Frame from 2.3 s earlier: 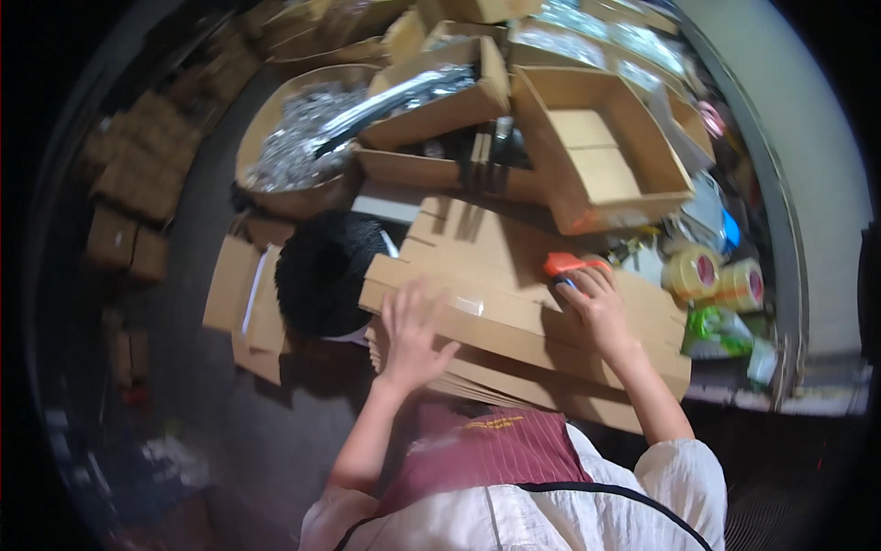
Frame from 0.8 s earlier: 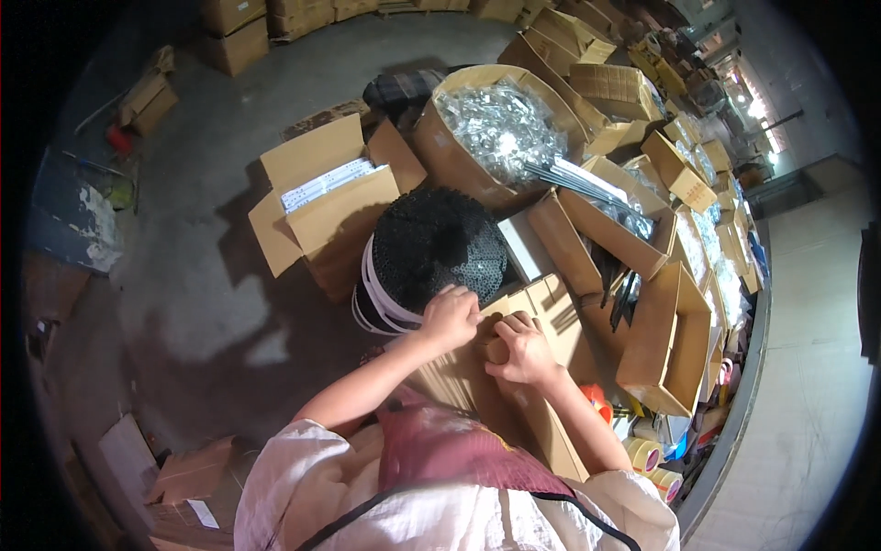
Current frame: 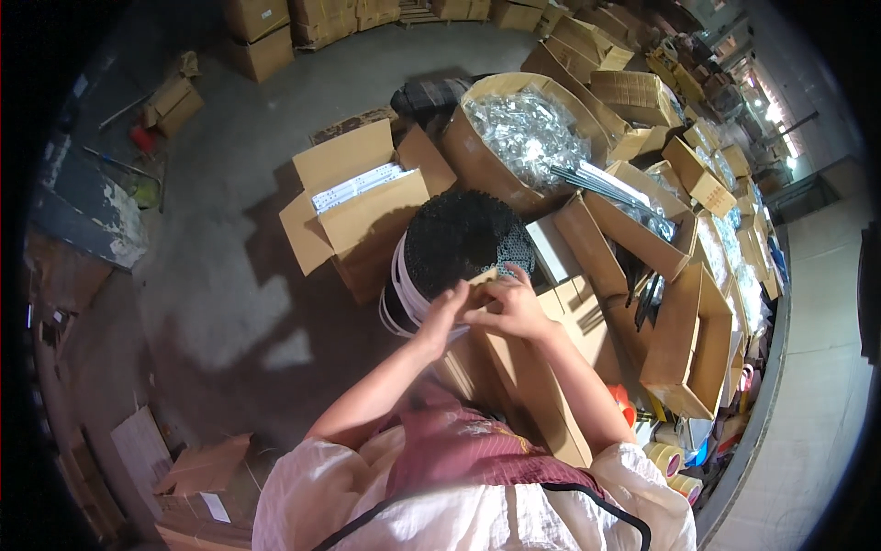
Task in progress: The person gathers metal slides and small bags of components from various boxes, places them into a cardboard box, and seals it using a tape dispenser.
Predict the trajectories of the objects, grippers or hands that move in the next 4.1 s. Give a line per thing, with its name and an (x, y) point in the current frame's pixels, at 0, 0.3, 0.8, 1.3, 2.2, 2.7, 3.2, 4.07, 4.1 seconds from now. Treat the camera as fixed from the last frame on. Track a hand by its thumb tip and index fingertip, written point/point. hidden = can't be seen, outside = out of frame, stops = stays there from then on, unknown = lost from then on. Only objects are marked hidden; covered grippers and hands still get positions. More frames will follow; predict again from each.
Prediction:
orange and blue tape dispenser: (621, 405) (621, 405) (615, 411) (578, 343) (518, 298) (521, 305) (569, 386) stops
long narrow cardboard box: (534, 379) (540, 381) (552, 376) (543, 359) stops
left hand: (464, 288)/(471, 293) (496, 317)/(485, 306) (494, 298)/(479, 300) (491, 299)/(482, 278) (476, 239)/(491, 281) (495, 264)/(476, 301) (490, 270)/(474, 299) (477, 280)/(462, 296) (481, 270)/(474, 290)
right hand: (474, 317)/(481, 302) (539, 316)/(541, 297) (600, 426)/(613, 424) (575, 369)/(574, 367) (530, 307)/(519, 314) (533, 314)/(524, 323) (581, 399)/(577, 402) stops

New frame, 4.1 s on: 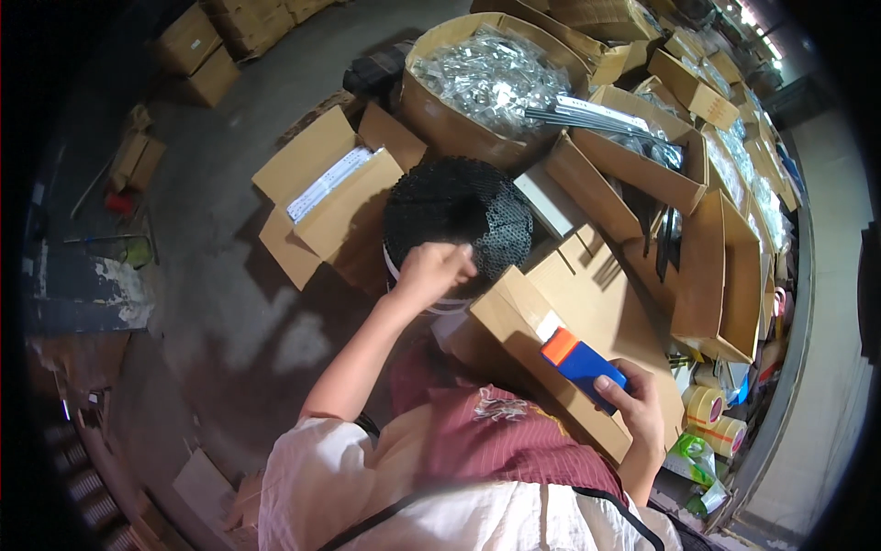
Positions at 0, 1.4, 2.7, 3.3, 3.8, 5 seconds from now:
orange and blue tape dispenser: (585, 368) (609, 380) (663, 472) (663, 470) (666, 470) (649, 462)
long narrow cardboard box: (545, 358) (599, 395) (606, 417) (617, 414) (646, 429) (626, 451)
left hand: (470, 248)/(468, 270) (476, 330)/(531, 277) (453, 320)/(523, 265) (590, 439)/(632, 431) (547, 402)/(601, 408) (598, 398)/(611, 387)
right hand: (596, 382)/(596, 380) (598, 377)/(602, 354) (660, 477)/(665, 466) (654, 471)/(661, 468) (657, 473)/(664, 466) (592, 419)/(603, 398)

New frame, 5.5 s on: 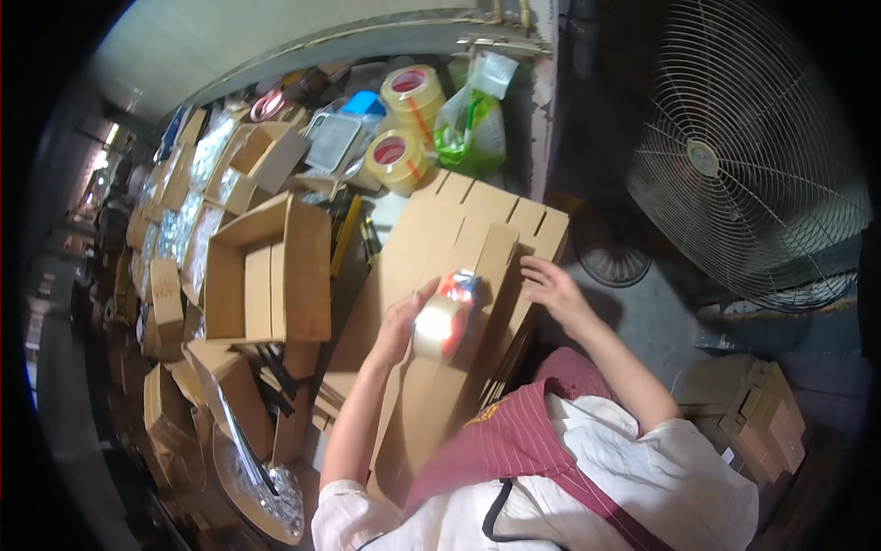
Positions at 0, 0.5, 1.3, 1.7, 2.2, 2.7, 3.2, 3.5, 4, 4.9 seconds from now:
orange and blue tape dispenser: (446, 315) (446, 315) (446, 315) (446, 315) (497, 341) (541, 318) (549, 296) (539, 289) (542, 289) (542, 276)
long narrow cardboard box: (440, 369) (441, 357) (450, 372) (458, 379) (475, 354) (463, 377) (451, 378) (455, 391) stops
left hand: (419, 297)/(436, 288) (472, 243)/(457, 226) (488, 275)/(488, 282) (504, 282)/(504, 276) (510, 284)/(512, 296) (506, 293)/(510, 309) (500, 291)/(508, 309) (503, 293)/(516, 309) (507, 311)/(514, 312) (507, 309)/(510, 302)
right hand: (525, 293)/(523, 260) (491, 259)/(499, 237) (518, 302)/(526, 299) (534, 315)/(532, 307) (476, 427)/(466, 409) (578, 341)/(578, 318) (590, 314)/(573, 290) (564, 292)/(570, 262) (578, 296)/(578, 265) (565, 273)/(574, 244)

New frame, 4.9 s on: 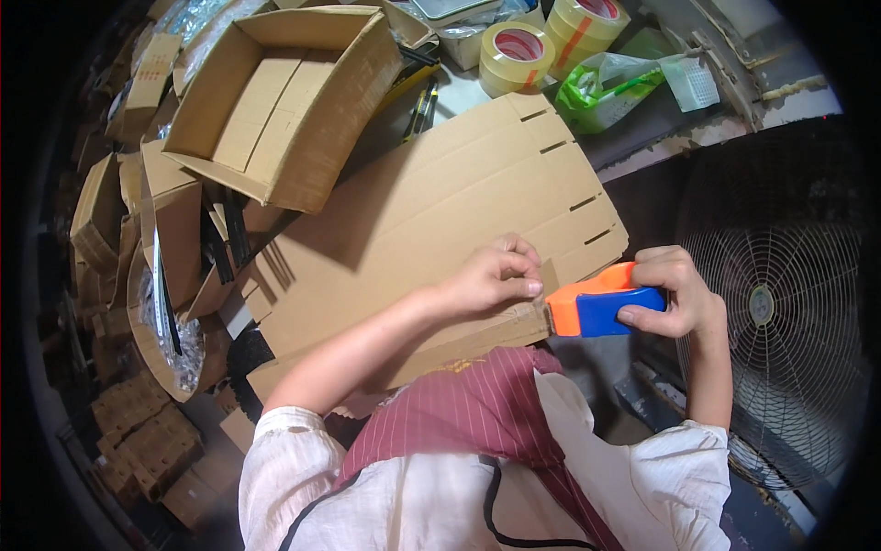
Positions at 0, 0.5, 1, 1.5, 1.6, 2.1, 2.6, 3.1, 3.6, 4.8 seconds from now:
orange and blue tape dispenser: (603, 303) (605, 312) (592, 313) (592, 318) (593, 320) (601, 318) (603, 294) (579, 281) (590, 286) hidden
long narrow cardboard box: (427, 344) (441, 337) (442, 324) (435, 321) (435, 322) (430, 334) (435, 337) (439, 334) (434, 345) (163, 517)
left hand: (536, 294)/(539, 286) (554, 279)/(533, 251) (559, 293)/(548, 264) (537, 279)/(519, 277) (534, 269)/(521, 268) (535, 288)/(509, 286) (532, 280)/(556, 256) (545, 270)/(542, 281) (526, 328)/(522, 302) unknown
right hand: (627, 321)/(648, 297) (628, 339)/(645, 312) (607, 346)/(632, 327) (607, 343)/(633, 327) (606, 345)/(634, 332) (612, 343)/(639, 323) (622, 314)/(644, 281) (593, 294)/(607, 267) (603, 295)/(612, 270) unknown

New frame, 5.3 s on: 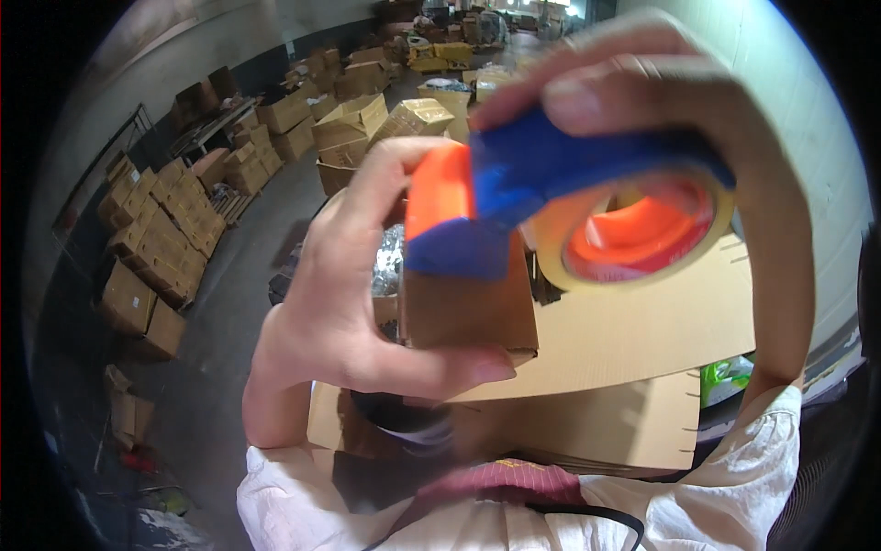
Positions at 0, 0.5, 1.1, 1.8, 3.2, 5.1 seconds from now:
orange and blue tape dispenser: (571, 200) (780, 279) (597, 365) (652, 396) (611, 433) (611, 433)
long narrow cardboard box: (465, 306) (550, 329) (523, 321) (454, 302) (620, 343) outside
flat slotted cardboard sheet: (606, 331) (606, 331) (606, 331) (606, 331) (720, 374) hidden
left hand: (491, 394)/(454, 149) (567, 414)/(584, 226) (551, 431)/(607, 315) (537, 408)/(542, 249) (669, 401)/(684, 364) outside
right hand: (556, 94)/(510, 106) (731, 234)/(651, 206) (571, 348)/(573, 343) (634, 428)/(635, 394) (658, 386)/(660, 366) outside

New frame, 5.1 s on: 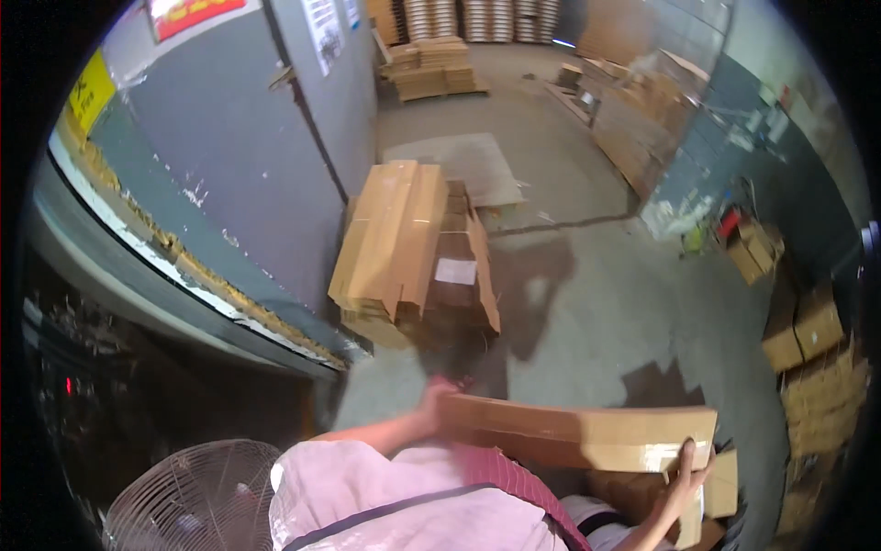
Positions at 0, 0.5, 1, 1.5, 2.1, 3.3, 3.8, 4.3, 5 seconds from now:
long narrow cardboard box: (578, 435) (412, 225) (387, 243) (398, 237) hidden hidden hidden hidden hidden
left hand: (459, 394)/(462, 397) (335, 332)/(352, 322) (344, 305)/(366, 298) (415, 336)/(420, 334) (532, 496)/(559, 495) unknown
right hand: (690, 446)/(705, 441) (447, 137)/(455, 131) (390, 216)/(401, 221) (430, 311)/(439, 314) outside outside outside outside outside

